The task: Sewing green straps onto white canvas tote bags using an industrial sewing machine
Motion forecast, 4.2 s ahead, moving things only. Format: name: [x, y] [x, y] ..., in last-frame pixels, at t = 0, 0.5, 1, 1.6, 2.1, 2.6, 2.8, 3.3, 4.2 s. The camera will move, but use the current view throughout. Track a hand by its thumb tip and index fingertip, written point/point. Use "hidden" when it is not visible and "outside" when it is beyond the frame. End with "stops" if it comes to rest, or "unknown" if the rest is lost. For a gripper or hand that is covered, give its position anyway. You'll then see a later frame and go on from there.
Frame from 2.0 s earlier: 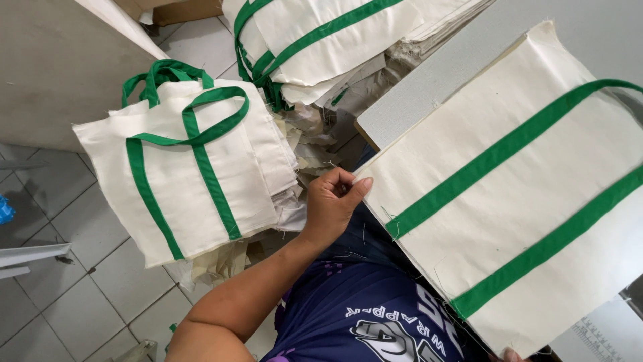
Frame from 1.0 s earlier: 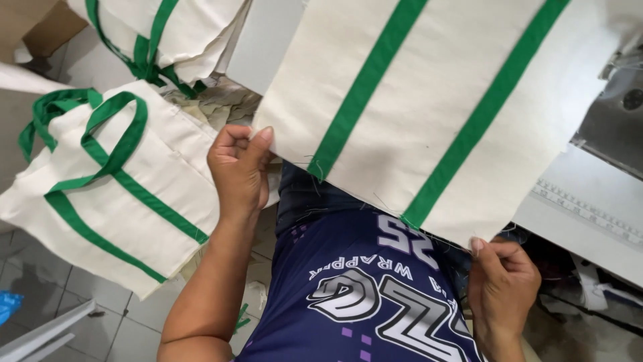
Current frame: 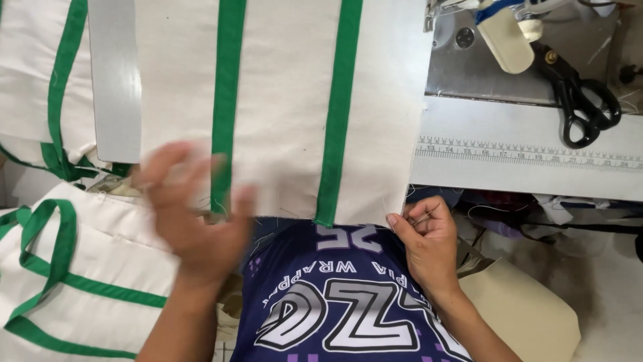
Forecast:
white canvas tote bag with green straps: [283, 85] [304, 84] [276, 91] [273, 79] [274, 78] [273, 80] [270, 72] [273, 66] [274, 65]
left hand: [248, 180]/[217, 155] [152, 102]/[99, 83] [173, 90]/[131, 50] [399, 183]/[398, 129] [395, 180]/[398, 133] [393, 179]/[399, 133] [396, 181]/[400, 131] [400, 180]/[401, 132] [401, 181]/[408, 140]
right hand: [392, 216]/[413, 217] [392, 211]/[415, 211] [387, 212]/[409, 216] [433, 173]/[429, 162] [423, 137]/[415, 113] [425, 135]/[408, 109] [428, 129]/[416, 109] [435, 122]/[413, 97] [431, 126]/[411, 106]

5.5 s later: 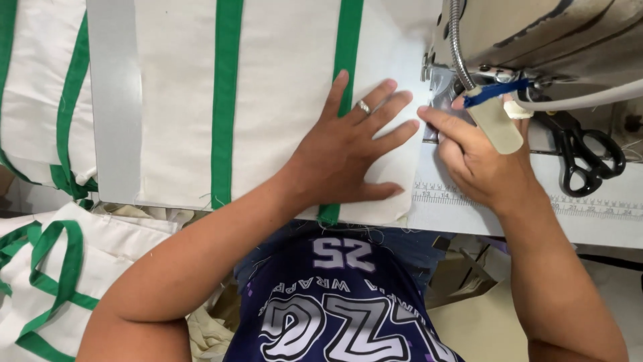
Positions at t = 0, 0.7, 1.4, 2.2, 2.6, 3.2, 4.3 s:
white canvas tote bag with green straps: [281, 85] [285, 68] [281, 48] [272, 10] outside [270, 147] [278, 164]
left hand: [399, 191]/[413, 127] [396, 178]/[402, 138] [395, 152]/[409, 97] [411, 72]/[421, 6] [384, 33]/outside [366, 170]/[349, 102] [390, 228]/[406, 162]
right hand: [462, 124]/[422, 115] [438, 203]/[408, 188] [430, 166]/[416, 155] [470, 261]/[480, 199] unknown

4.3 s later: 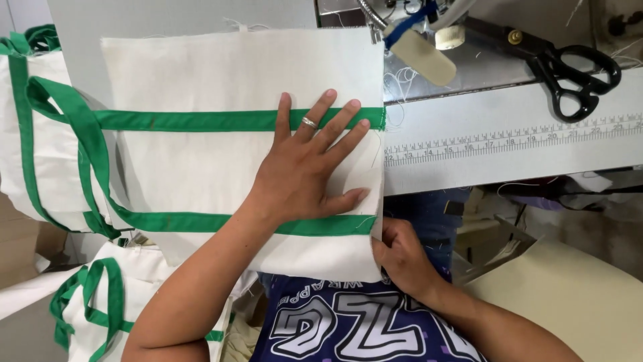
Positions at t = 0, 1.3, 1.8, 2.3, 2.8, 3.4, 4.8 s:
white canvas tote bag with green straps: [246, 156] [252, 162] [249, 163] [243, 152] [241, 134] [244, 110] [245, 100]
left hand: [368, 192]/[367, 124] [287, 174]/[252, 102] [368, 175]/[360, 113] [372, 166]/[361, 100] [375, 147]/[360, 72] [372, 117]/[357, 39] [363, 193]/[362, 137]
right hand: [359, 234]/[349, 248] [363, 239]/[362, 234] [374, 241]/[371, 240] [420, 175]/[413, 165] [376, 118]/[377, 70] [375, 89]/[380, 44] [396, 204]/[393, 210]

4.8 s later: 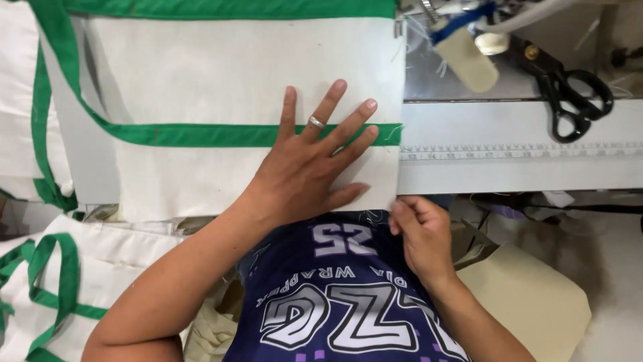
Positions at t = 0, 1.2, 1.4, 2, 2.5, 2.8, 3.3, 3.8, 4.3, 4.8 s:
white canvas tote bag with green straps: [251, 75] [237, 15] [239, 14] [243, 4] [239, 9] [239, 18] [240, 17] [229, 7] outside [200, 95]
left hand: [368, 189]/[376, 131] [373, 125]/[380, 45] [375, 115]/[386, 28] [379, 128]/[387, 96] [336, 127]/[335, 105] [321, 122]/[319, 116] [350, 118]/[347, 101] [365, 74]/[375, 55] [366, 24]/outside [357, 102]/[334, 21]
right hand: [394, 202]/[390, 208] [389, 86]/[401, 42] [392, 75]/[403, 33] [410, 77]/[395, 59] [395, 118]/[394, 101] [397, 109]/[395, 105] [404, 122]/[394, 111] [400, 102]/[400, 71] [407, 84]/[411, 52] [431, 67]/[426, 67]

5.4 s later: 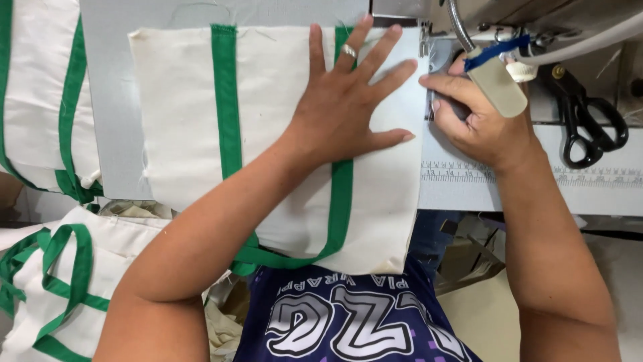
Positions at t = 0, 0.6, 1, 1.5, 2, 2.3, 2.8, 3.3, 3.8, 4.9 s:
white canvas tote bag with green straps: [279, 146] [278, 113] [288, 114] [281, 110] [275, 103] [274, 105] [277, 117] [278, 113] [276, 99] [275, 61]
left hand: [409, 135]/[411, 65] [397, 158]/[402, 134] [401, 180]/[406, 143] [406, 206]/[411, 136] [398, 204]/[403, 125] [394, 200]/[401, 117] [402, 211]/[404, 161] [408, 207]/[411, 150] [405, 180]/[413, 120] [403, 148]/[395, 147]
right hand: [440, 95]/[425, 80] [419, 245]/[415, 244] [384, 252]/[411, 279] [398, 242]/[406, 264] [403, 161]/[412, 123] [413, 225]/[422, 215] [408, 232]/[399, 242] [405, 234]/[400, 246] [412, 205]/[407, 215] [417, 161]/[409, 159]

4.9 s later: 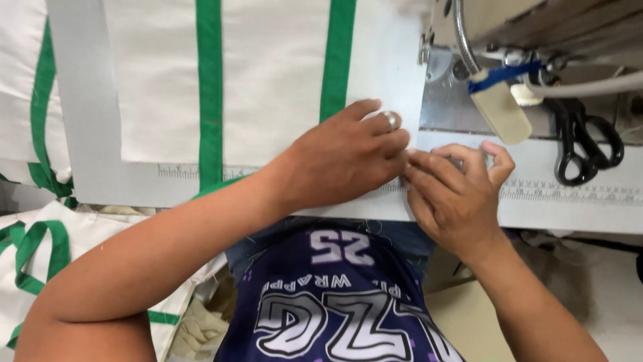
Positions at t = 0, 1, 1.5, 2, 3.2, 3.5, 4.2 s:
white canvas tote bag with green straps: [266, 60] [265, 51] [266, 47] [265, 34] [262, 15] [258, 10] [252, 8]
left hand: [400, 160]/[391, 158] [373, 170]/[395, 159] [365, 146]/[394, 136] [368, 108]/[395, 116] [374, 80]/[401, 82] [372, 71]/[401, 76] [371, 55]/[409, 51]
right hand: [414, 173]/[406, 171] [406, 191]/[404, 171] [408, 177]/[408, 147] [413, 161]/[412, 126] [410, 134]/[414, 91] [410, 130]/[419, 85] [406, 129]/[432, 65]

